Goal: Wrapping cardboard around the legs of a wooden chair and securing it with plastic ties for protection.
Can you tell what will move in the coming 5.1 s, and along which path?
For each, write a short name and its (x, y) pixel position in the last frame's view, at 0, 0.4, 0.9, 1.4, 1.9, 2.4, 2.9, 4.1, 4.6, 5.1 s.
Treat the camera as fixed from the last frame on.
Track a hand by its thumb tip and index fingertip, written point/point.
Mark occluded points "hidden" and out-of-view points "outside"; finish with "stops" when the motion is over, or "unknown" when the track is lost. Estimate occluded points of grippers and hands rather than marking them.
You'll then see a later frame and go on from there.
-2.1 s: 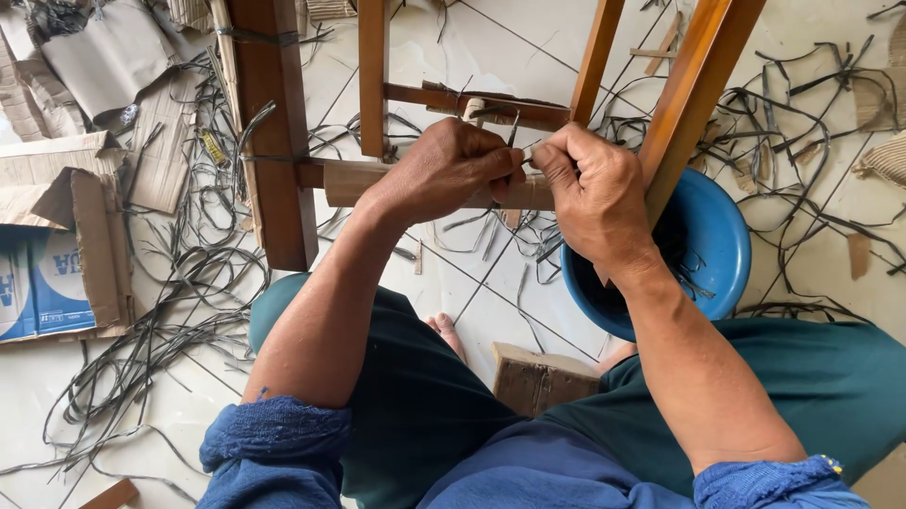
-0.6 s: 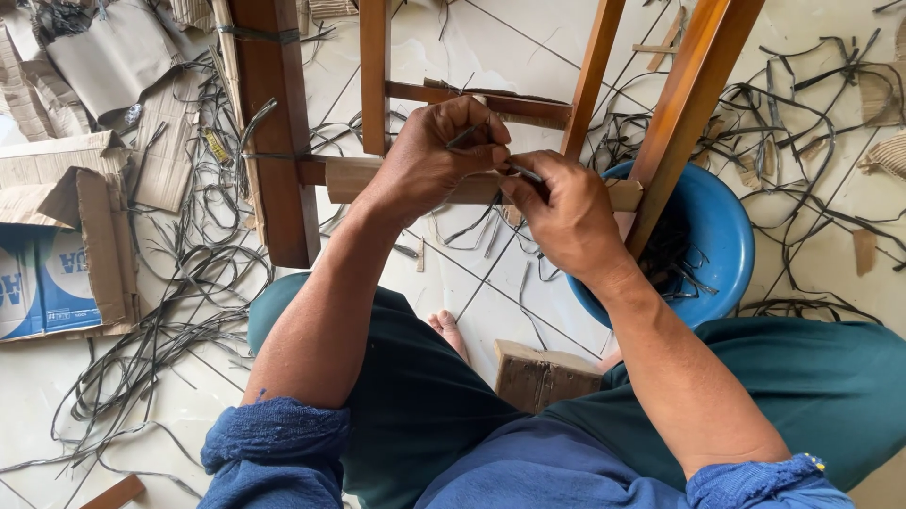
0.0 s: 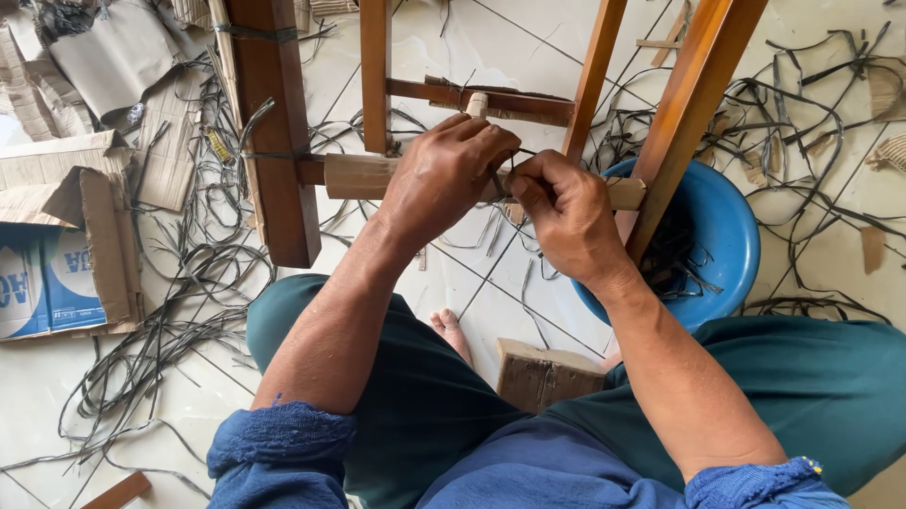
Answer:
dark plastic tie strip: (510, 167) (514, 165) (494, 187) (502, 184) (509, 180) (517, 178) (519, 155) (504, 180) (502, 167) (499, 175)
left hand: (504, 152)/(510, 147) (504, 152)/(501, 152) (481, 165)/(476, 174) (473, 140)/(490, 127) (512, 151)/(506, 156) (517, 181)/(517, 179) (513, 161)/(510, 175) (494, 167)/(493, 123) (492, 153)/(510, 129) (497, 155)/(522, 130)
right hand: (521, 173)/(514, 183) (533, 155)/(522, 173) (502, 214)/(497, 237) (508, 227)/(497, 252) (520, 225)/(512, 248) (547, 143)/(537, 156) (525, 175)/(519, 165) (522, 199)/(520, 197) (535, 174)/(519, 171) (508, 164)/(498, 169)

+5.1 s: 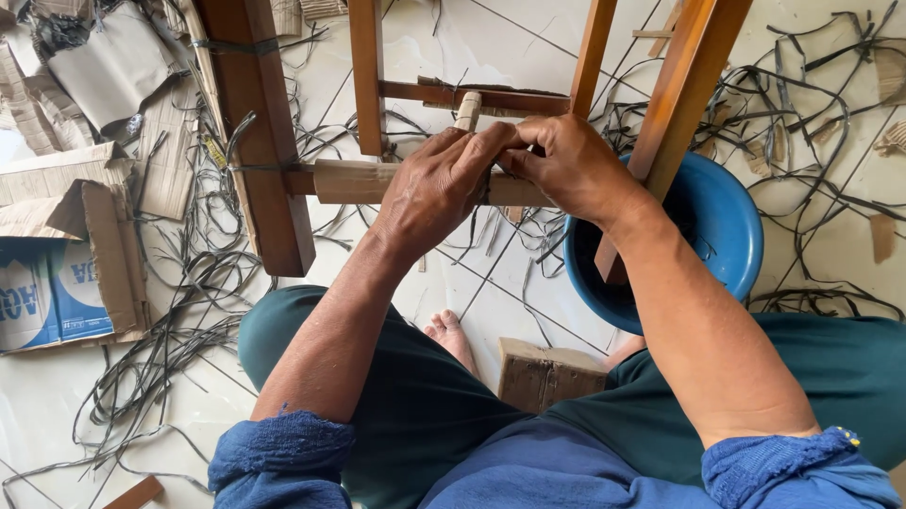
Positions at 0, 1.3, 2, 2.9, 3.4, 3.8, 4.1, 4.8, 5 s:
dark plastic tie strip: hidden hidden hidden hidden hidden hidden hidden (715, 247) (696, 251)
left hand: (490, 154)/(513, 129) (457, 185)/(460, 168) (477, 191)/(480, 203) (487, 229)/(494, 225) (485, 241)/(486, 243) (487, 271)/(474, 252) (542, 344)/(539, 322) (556, 378)/(558, 372) (564, 376)/(562, 369)
right hand: (501, 163)/(491, 168) (500, 158)/(490, 155) (488, 157)/(503, 168) (488, 151)/(502, 165) (491, 151)/(501, 163) (616, 167)/(585, 140) (794, 176)/(782, 174) (688, 287)/(692, 283) (704, 271)/(702, 280)

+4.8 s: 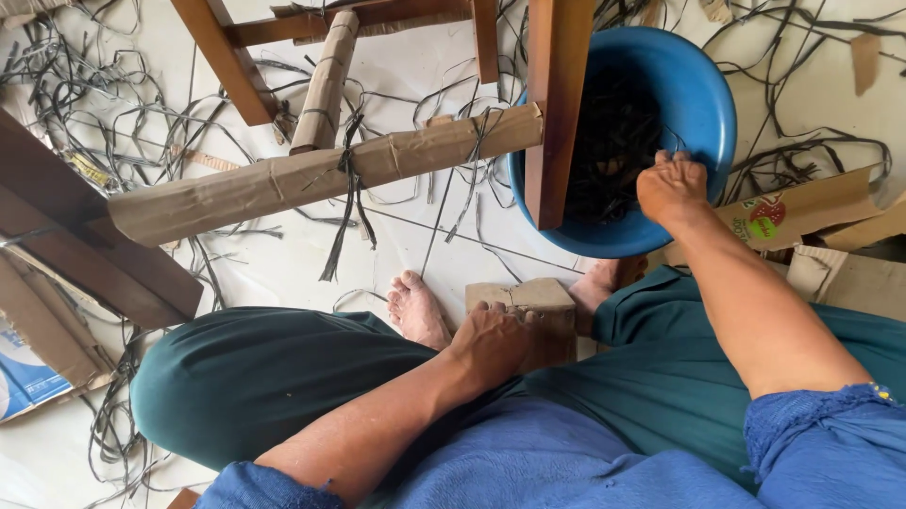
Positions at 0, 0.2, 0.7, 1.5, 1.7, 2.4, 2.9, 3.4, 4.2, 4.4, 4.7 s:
dark plastic tie strip: (677, 146) (653, 158) (735, 143) (388, 275) (192, 212) (216, 185) (219, 165) (174, 141) (129, 164) (133, 178) (136, 158)
left hand: (520, 333)/(523, 325) (527, 331)/(525, 322) (562, 289)/(568, 257) (356, 276)/(370, 276) (226, 248)/(250, 249) (214, 216)/(253, 213) (201, 203)/(222, 247) (198, 215)/(242, 229) (159, 191)/(175, 194) (172, 194)/(191, 194) (194, 201)/(187, 189)
right hand: (654, 195)/(659, 190) (664, 180)/(664, 189) (798, 40)/(788, 69) (374, 125)/(356, 122) (331, 119)/(322, 130) (292, 140)/(299, 146) (230, 137)/(266, 152) (152, 126)/(184, 153) (151, 176)/(176, 176) (150, 192)/(173, 177) (153, 177)/(164, 172)

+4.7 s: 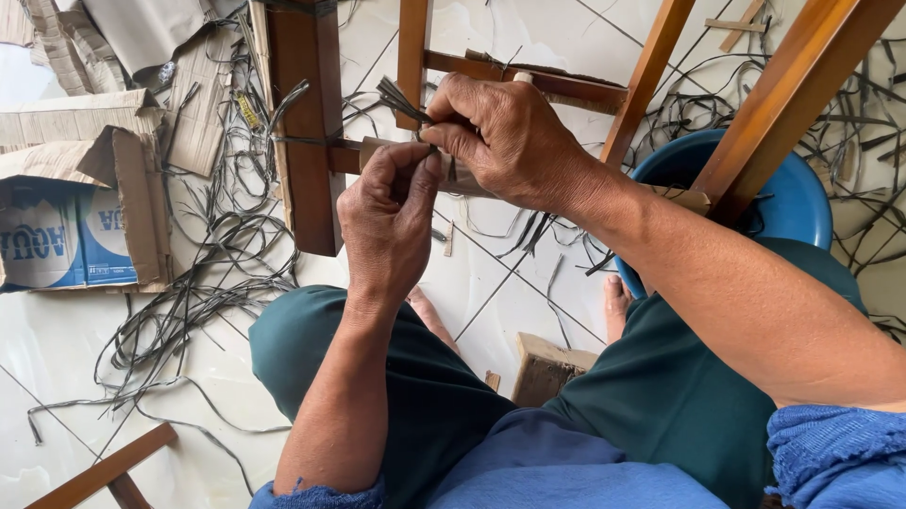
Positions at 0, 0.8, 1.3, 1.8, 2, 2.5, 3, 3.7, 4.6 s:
dark plastic tie strip: (422, 120) (420, 157) (431, 171) (432, 149) (446, 148) (407, 190) (452, 149) (440, 202) (458, 178)
left hand: (440, 166)/(437, 155) (416, 168)/(412, 151) (456, 177)/(431, 136) (400, 152)/(394, 184) (408, 161)/(402, 192) (424, 184)/(415, 207) (442, 199)/(436, 232) (449, 216)/(446, 227) (443, 188)/(455, 189)
right hand: (425, 138)/(440, 137) (434, 162)/(435, 164) (446, 146)/(451, 175) (471, 104)/(491, 124) (486, 89)/(505, 103) (398, 170)/(425, 200) (488, 38)/(478, 65) (428, 159)/(433, 192) (459, 152)/(481, 155)

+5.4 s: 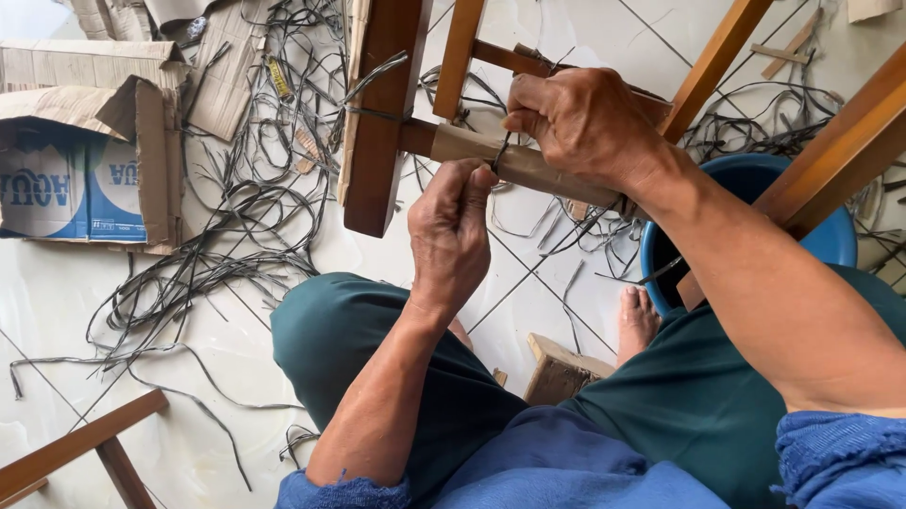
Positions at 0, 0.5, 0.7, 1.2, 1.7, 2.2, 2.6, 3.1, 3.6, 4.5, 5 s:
dark plastic tie strip: (500, 156) (507, 157) (502, 154) (481, 145) (459, 119) (469, 132) (474, 133) (486, 138) (486, 151) (491, 154) (487, 146)
left hand: (488, 175)/(495, 179) (515, 164)/(508, 142) (509, 159)/(511, 147) (505, 155)/(506, 146) (481, 140)/(454, 109) (490, 158)/(437, 107) (475, 160)/(448, 118) (498, 160)/(491, 151) (492, 161)/(488, 160) (493, 197)/(492, 193) (508, 189)/(501, 183)
right hand: (508, 120)/(527, 123) (521, 140)/(541, 152) (517, 121)/(523, 137) (496, 127)/(504, 138) (491, 161)/(489, 142) (490, 147)/(489, 143) (500, 142)/(504, 156) (502, 142)/(501, 157) (499, 149)/(498, 162) (509, 115)/(525, 124) (500, 111)/(523, 126)

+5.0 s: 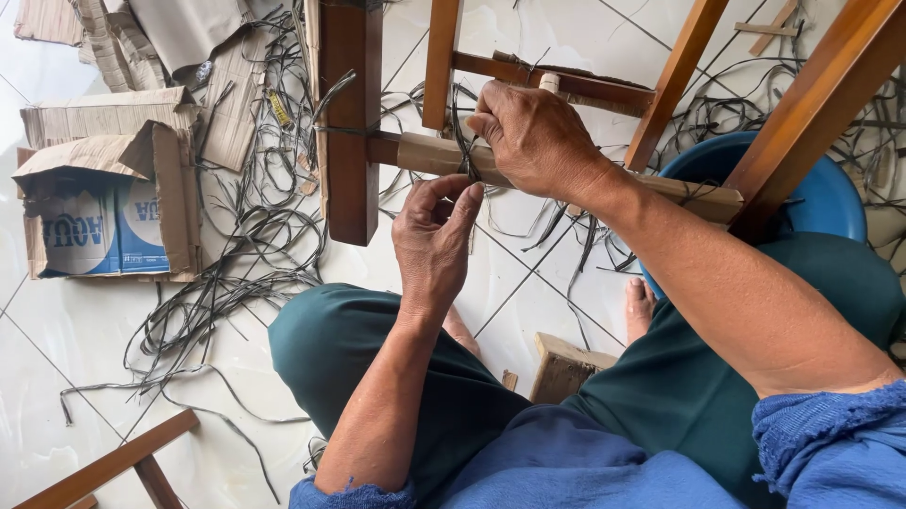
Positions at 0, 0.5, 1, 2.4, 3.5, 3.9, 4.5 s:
dark plastic tie strip: (466, 153) (465, 153) (462, 156) (457, 129) (457, 129) hidden hidden
left hand: (481, 192)/(476, 187) (461, 186)/(470, 187) (464, 189)/(467, 210) (474, 176)/(448, 155) (833, 184)/(824, 108) (832, 114)/(864, 35) (821, 119)/(779, 108)
right hand: (472, 118)/(496, 130) (470, 119)/(491, 134) (476, 115)/(488, 131) (494, 113)/(483, 111) outside outside (704, 483)/(702, 486)

